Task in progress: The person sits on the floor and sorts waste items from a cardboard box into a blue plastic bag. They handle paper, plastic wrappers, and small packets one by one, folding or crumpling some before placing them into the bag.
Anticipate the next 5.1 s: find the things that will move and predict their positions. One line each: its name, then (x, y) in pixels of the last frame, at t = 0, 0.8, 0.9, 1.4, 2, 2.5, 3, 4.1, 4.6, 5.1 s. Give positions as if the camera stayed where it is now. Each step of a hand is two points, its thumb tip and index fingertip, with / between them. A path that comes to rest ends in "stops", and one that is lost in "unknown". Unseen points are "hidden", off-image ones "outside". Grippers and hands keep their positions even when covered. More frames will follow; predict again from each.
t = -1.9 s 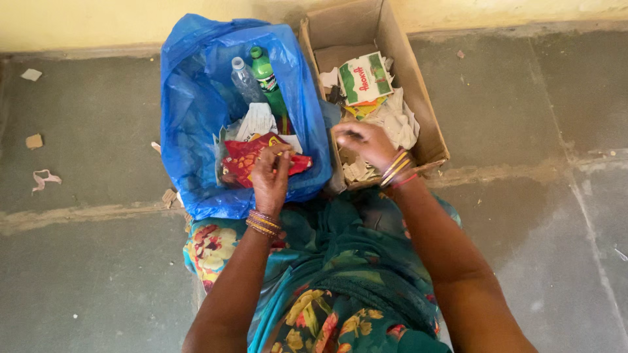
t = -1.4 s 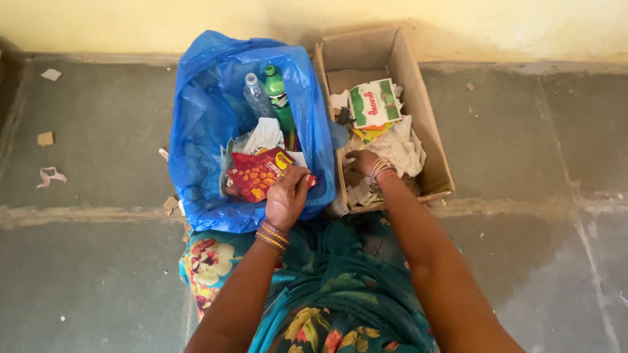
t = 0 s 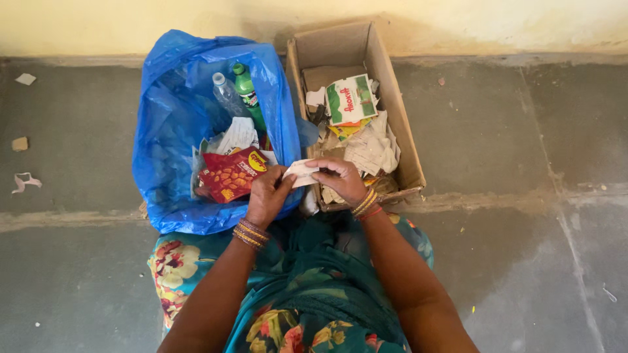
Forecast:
small white paper slip: (301, 174) (271, 178) (271, 179) (274, 177) (264, 180) stops
long white crumpled tissue: hidden hidden hidden hidden (335, 144) (323, 156) (333, 178) (340, 167) (228, 140) (231, 151)
left hand: (294, 177)/(291, 177) (272, 173)/(264, 156) (273, 172)/(265, 156) (276, 174)/(274, 163) (317, 185)/(308, 157) (317, 167)/(317, 159) (324, 181)/(328, 173) (321, 191)/(315, 182) (215, 167)/(209, 159) (240, 189)/(232, 187)
right hand: (315, 177)/(309, 166) (372, 172)/(378, 166) (372, 169)/(378, 165) (371, 173)/(378, 166) (382, 151)/(379, 143) (354, 177)/(349, 175) (338, 192)/(331, 182) (365, 155)/(363, 154) (396, 140)/(388, 143) (377, 147)/(377, 146)

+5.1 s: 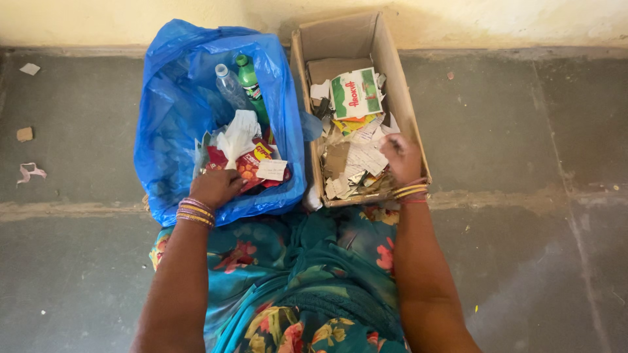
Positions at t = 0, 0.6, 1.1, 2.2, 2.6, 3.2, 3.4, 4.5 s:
torn lined paper piece: (365, 156) (365, 156) (365, 143) (325, 170) (287, 154) (273, 170) stops
tiny white paper scrap: hidden hidden hidden (365, 162) (370, 157) (391, 141) (460, 156) (471, 182)
left hand: (245, 182)/(236, 180) (285, 179)/(282, 169) (304, 183)/(304, 170) (316, 168)/(310, 171) (275, 158)/(269, 149) (269, 167)/(254, 141) (273, 168)/(261, 144) (281, 176)/(279, 172)
right hand: (383, 142)/(383, 142) (371, 176)/(372, 171) (374, 153)/(377, 147) (363, 151)/(361, 144) (371, 142)/(364, 139) (382, 145)/(386, 134) (455, 154)/(462, 146) (355, 163)/(358, 147)

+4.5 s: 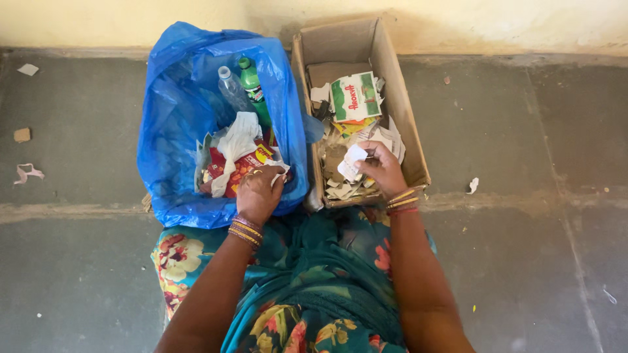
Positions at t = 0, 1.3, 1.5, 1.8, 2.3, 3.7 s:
crumpled white paper piece: (352, 162) (339, 182) (335, 181) (335, 184) (275, 165) (271, 168)
left hand: (284, 176)/(282, 172) (334, 181)/(330, 174) (328, 178)/(327, 175) (322, 179)/(328, 176) (262, 157)/(264, 153) (266, 156)/(267, 158)
right hand: (358, 163)/(360, 147) (346, 173)/(345, 174) (345, 175)/(343, 174) (346, 176)/(343, 175) (353, 154)/(351, 151) (315, 154)/(314, 148)

